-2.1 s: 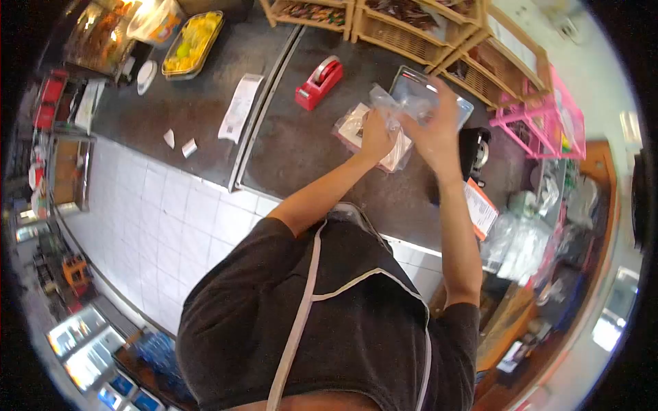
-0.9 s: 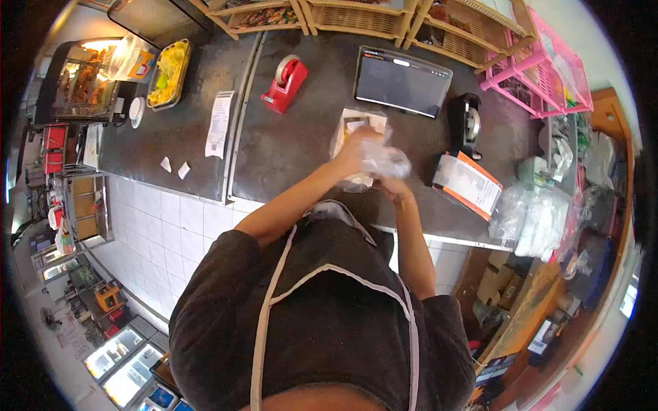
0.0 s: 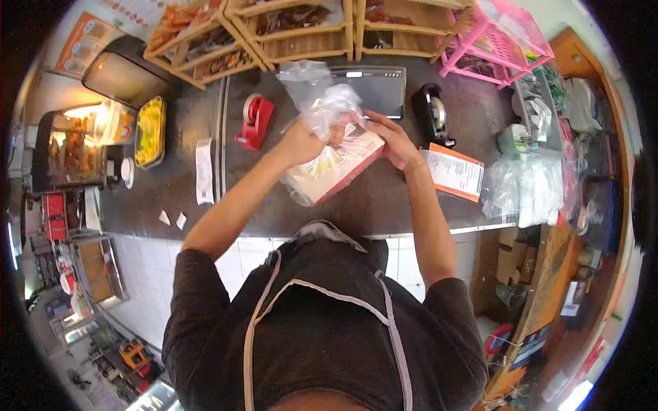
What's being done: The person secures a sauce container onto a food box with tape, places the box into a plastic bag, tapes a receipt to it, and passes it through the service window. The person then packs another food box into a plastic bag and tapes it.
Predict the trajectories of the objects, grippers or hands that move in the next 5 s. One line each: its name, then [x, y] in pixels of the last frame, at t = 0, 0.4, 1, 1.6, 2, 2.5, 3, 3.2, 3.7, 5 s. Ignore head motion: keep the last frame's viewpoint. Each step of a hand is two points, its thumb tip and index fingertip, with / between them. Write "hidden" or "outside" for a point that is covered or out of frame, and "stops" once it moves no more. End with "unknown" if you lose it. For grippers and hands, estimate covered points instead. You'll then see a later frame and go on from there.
red and cream food box in a clear plastic bag: [334, 161] [313, 119] [311, 181] [300, 185] [294, 185] [295, 199] [295, 199] [300, 198] [302, 193] [306, 195]
left hand: [338, 120]/[345, 112] [283, 108]/[286, 94] [295, 173]/[291, 168] [288, 183]/[290, 175] [297, 188]/[296, 176] [289, 187]/[289, 176] [297, 178]/[294, 175] [295, 184]/[293, 179] [294, 186]/[293, 184] [300, 186]/[297, 179]
right hand: [376, 122]/[371, 115] [316, 242]/[337, 198] [538, 134]/[537, 129] [531, 110]/[533, 115] [305, 181]/[301, 177] [306, 191]/[306, 184] [297, 197]/[297, 195] [304, 182]/[302, 182] [297, 196]/[309, 190] [296, 213]/[293, 208]

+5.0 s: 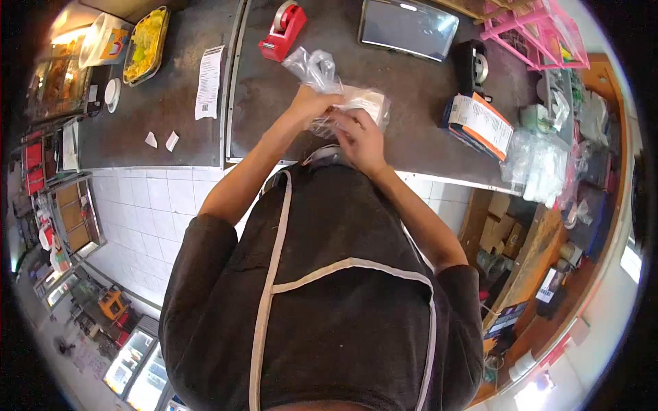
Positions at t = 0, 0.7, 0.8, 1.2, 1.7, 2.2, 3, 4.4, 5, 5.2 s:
red and cream food box in a clear plastic bag: [352, 110] [346, 109] [346, 109] [346, 110] [347, 107] [343, 108] [340, 116] [317, 100] stops
long white paper receipt: [209, 82] [209, 82] [209, 82] [209, 82] [209, 82] [209, 82] [209, 82] [243, 97] [248, 99] [249, 96]
left hand: [343, 99]/[338, 92] [337, 98]/[335, 99] [340, 98]/[338, 97] [343, 103]/[337, 98] [342, 102]/[336, 96] [342, 110]/[337, 103] [325, 110]/[331, 91] [239, 95]/[245, 76] [245, 79]/[251, 78] [247, 81]/[253, 78]
right hand: [339, 127]/[339, 120] [335, 117]/[334, 112] [343, 108]/[343, 106] [351, 111]/[359, 103] [349, 110]/[365, 104] [355, 102]/[362, 96] [373, 109]/[371, 109] [256, 40]/[265, 42] [255, 75]/[260, 78] [264, 53]/[262, 58]

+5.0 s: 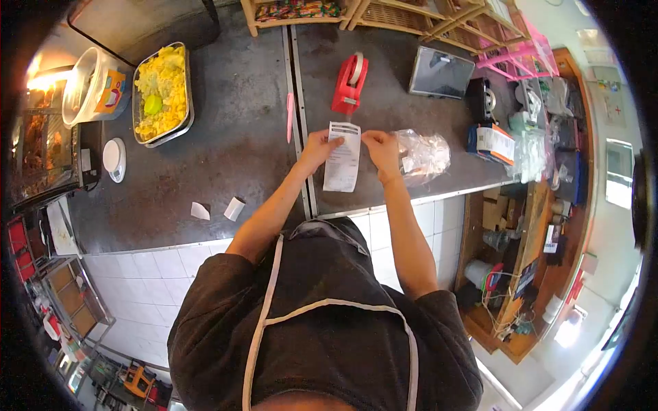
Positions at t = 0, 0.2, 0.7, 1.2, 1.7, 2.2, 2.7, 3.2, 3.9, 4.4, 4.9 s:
red and cream food box in a clear plastic bag: [423, 156] [423, 156] [423, 156] [423, 156] [423, 156] [423, 156] [423, 156] [430, 166] [438, 171] [495, 182] [578, 232]
long white paper receipt: [342, 157] [342, 154] [434, 178] [406, 166] [436, 168] [417, 165] [420, 164] [417, 160] [421, 155] [488, 167] [577, 228]
left hand: [340, 138]/[343, 135] [343, 139]/[344, 135] [409, 192]/[401, 189] [386, 162]/[389, 156] [392, 186]/[396, 177] [377, 165]/[378, 163] [380, 157]/[381, 160] [381, 157]/[381, 161] [408, 156]/[399, 145] [525, 165]/[527, 145] [592, 224]/[596, 220]
right hand: [361, 135]/[361, 138] [346, 108]/[343, 114] [481, 156]/[478, 154] [450, 131]/[451, 124] [349, 89]/[352, 92] [337, 115]/[339, 118] [404, 188]/[411, 179] [406, 179]/[420, 179] [426, 200]/[432, 194] [498, 221]/[495, 220] [570, 241]/[566, 226]

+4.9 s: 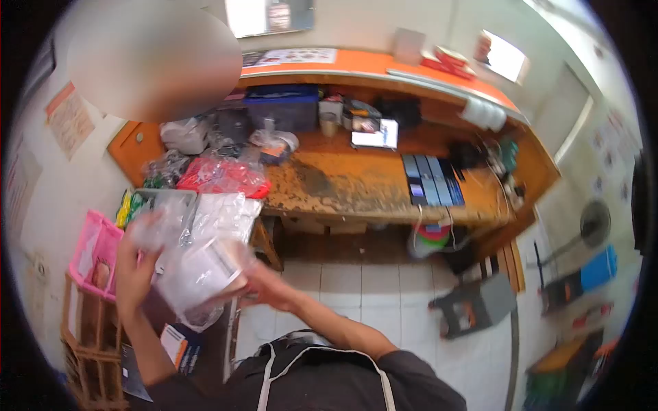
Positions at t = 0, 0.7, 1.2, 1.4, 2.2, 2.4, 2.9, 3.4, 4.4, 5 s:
red and cream food box in a clear plastic bag: [204, 275] [273, 29] [274, 21] [277, 24] [280, 22] [280, 22] [280, 22] hidden hidden hidden
long white paper receipt: [204, 269] [271, 19] [273, 15] [275, 18] [279, 16] [279, 16] hidden hidden hidden hidden
clear plastic carrier bag: [195, 294] [195, 294] [195, 294] [195, 294] [195, 294] [195, 294] [195, 294] [195, 294] [115, 339] outside
left hand: [158, 251]/[155, 224] [260, 18]/[255, 13] [246, 64]/[243, 63] [246, 63]/[243, 61] [245, 61]/[242, 60] [243, 61]/[242, 63] [249, 219]/[248, 220] [260, 383]/[259, 382] [117, 355]/[111, 365] outside
right hand: [246, 268]/[237, 257] [298, 27]/[292, 31] [290, 17]/[288, 20] [293, 18]/[292, 22] [295, 18]/[305, 23] [290, 38]/[294, 38] [291, 143]/[277, 144] [220, 280]/[222, 280] [120, 304]/[118, 298] [157, 347]/[144, 317]

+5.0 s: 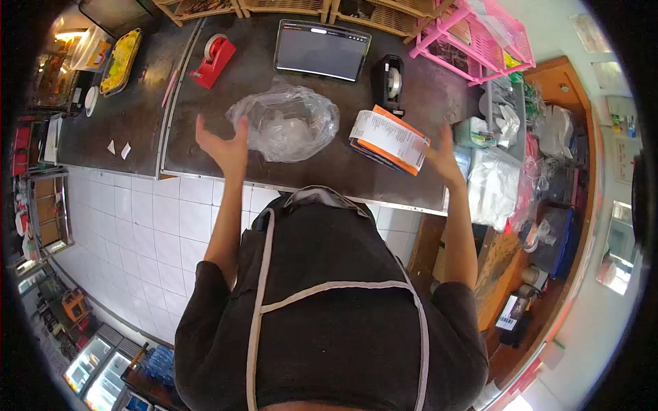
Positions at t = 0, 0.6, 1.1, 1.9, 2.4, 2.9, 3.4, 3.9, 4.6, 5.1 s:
orange and dark blue food box with a receipt on top: [389, 141] [392, 138] [304, 103] [282, 121] [284, 122] [285, 110] [280, 115] [270, 113] [314, 105] [327, 99]
clear plastic carrier bag: [286, 123] [286, 123] [286, 123] [284, 138] [280, 134] [275, 113] [278, 117] [265, 112] [312, 105] [321, 100]
left hand: [234, 118]/[209, 116] [391, 128]/[369, 122] [290, 99]/[276, 98] [235, 116]/[235, 114] [228, 141]/[230, 144] [212, 96]/[222, 94] [220, 77]/[229, 82] [212, 70]/[221, 67] [301, 114]/[298, 95] [314, 116]/[314, 90]
right hand: [418, 144]/[446, 120] [414, 144]/[404, 141] [332, 96]/[328, 98] [329, 111]/[324, 107] [334, 116]/[341, 106] [327, 81]/[327, 67] [344, 99]/[352, 89] [331, 64]/[342, 50] [247, 117]/[259, 86] [280, 95]/[282, 88]

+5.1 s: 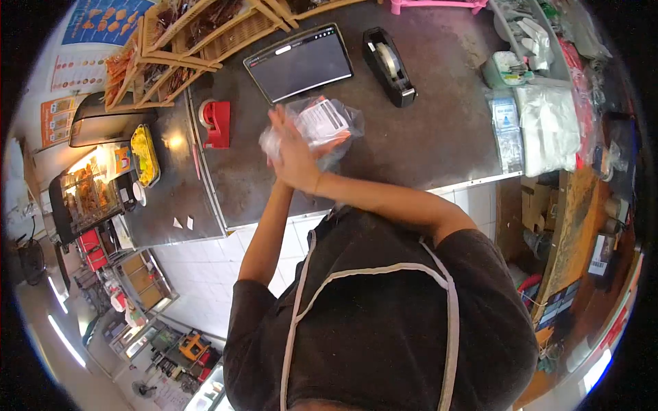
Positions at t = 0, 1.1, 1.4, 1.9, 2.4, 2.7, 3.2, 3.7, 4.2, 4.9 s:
orange and dark blue food box with a receipt on top: [321, 125] [320, 140] [330, 165] [326, 165] [323, 165] [315, 176] [303, 183] [304, 190] [309, 182] [309, 180]
clear plastic carrier bag: [314, 130] [316, 147] [326, 168] [323, 169] [322, 168] [317, 180] [301, 188] [295, 195] [301, 184] [303, 182]
left hand: [318, 147]/[303, 123] [265, 131]/[259, 102] [305, 165]/[297, 154] [310, 169]/[308, 170] [312, 171]/[309, 168] [320, 175]/[306, 153] [312, 174]/[310, 165] [306, 170]/[302, 169] stops
right hand: [270, 154]/[268, 145] [488, 172]/[486, 173] [537, 94]/[536, 89] [507, 43]/[510, 43] [517, 49]/[523, 49] [470, 29]/[469, 22] [333, 173]/[325, 162] [296, 199]/[291, 194] [309, 174]/[310, 166] [304, 180]/[315, 172]

